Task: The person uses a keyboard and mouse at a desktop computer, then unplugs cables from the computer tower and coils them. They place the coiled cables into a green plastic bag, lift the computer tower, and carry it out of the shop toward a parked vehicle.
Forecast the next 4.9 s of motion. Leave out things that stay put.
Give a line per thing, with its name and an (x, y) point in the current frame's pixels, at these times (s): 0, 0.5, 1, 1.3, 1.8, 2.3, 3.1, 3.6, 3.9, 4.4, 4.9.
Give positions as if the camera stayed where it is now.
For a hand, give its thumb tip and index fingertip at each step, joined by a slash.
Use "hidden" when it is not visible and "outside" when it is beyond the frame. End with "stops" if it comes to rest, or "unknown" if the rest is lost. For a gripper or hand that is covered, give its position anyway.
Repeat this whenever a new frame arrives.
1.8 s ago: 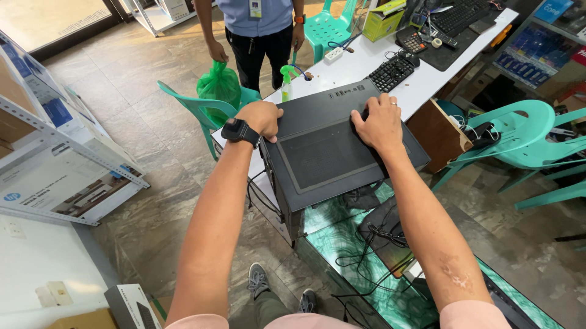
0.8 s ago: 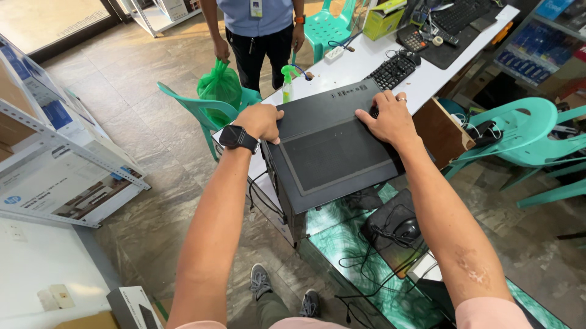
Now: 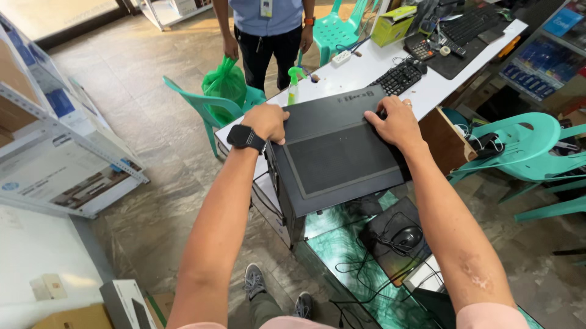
left hand: (279, 143)/(286, 115) (285, 151)/(286, 118) (303, 113)/(284, 103) (306, 115)/(283, 101) (303, 114)/(283, 108) (304, 115)/(290, 105) (305, 115)/(291, 108) (303, 115)/(290, 103) (303, 115)/(288, 107) (302, 115)/(288, 107) (299, 113)/(281, 101)
right hand: (368, 116)/(381, 112) (367, 112)/(379, 94) (368, 111)/(373, 94) (367, 111)/(371, 95) (367, 111)/(371, 92) (368, 112)/(372, 94) (368, 111)/(374, 89) (368, 112)/(373, 93) (368, 111)/(377, 89) (370, 111)/(373, 96) (370, 110)/(374, 96)

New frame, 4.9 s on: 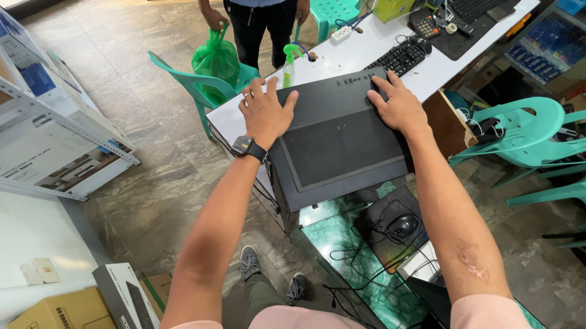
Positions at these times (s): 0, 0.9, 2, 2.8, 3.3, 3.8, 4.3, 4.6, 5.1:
black computer tower: (336, 142) (336, 142) (343, 151) (346, 162) (350, 157) (344, 170) (307, 174) (243, 177) (174, 150)
left hand: (295, 95)/(276, 82) (294, 98)/(272, 92) (276, 106)/(278, 97) (267, 124)/(267, 111) (269, 126)/(272, 118) (258, 140)/(263, 134) (212, 147)/(218, 142) (134, 146)/(143, 139) (62, 116)/(73, 112)
right hand: (371, 93)/(375, 78) (371, 93)/(374, 75) (397, 99)/(393, 84) (380, 91)/(369, 89) (381, 84)/(368, 87) (379, 89)/(369, 94) (349, 81)/(341, 89) (301, 73)/(293, 85) (237, 61)/(230, 69)

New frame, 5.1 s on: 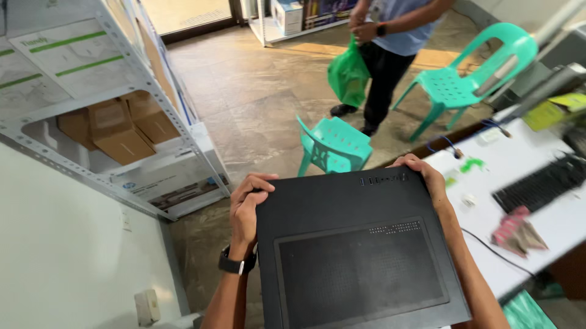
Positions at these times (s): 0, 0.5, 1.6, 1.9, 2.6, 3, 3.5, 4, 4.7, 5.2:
black computer tower: (355, 254) (306, 172) (273, 70) (265, 45) outside outside outside outside outside outside
left hand: (260, 195)/(269, 192) (224, 128)/(232, 121) (219, 25)/(231, 27) (209, 9)/(221, 10) outside outside outside outside outside outside
right hand: (410, 161)/(399, 165) (366, 103)/(356, 109) (327, 32)/(321, 37) (310, 8)/(305, 13) outside outside outside outside outside outside

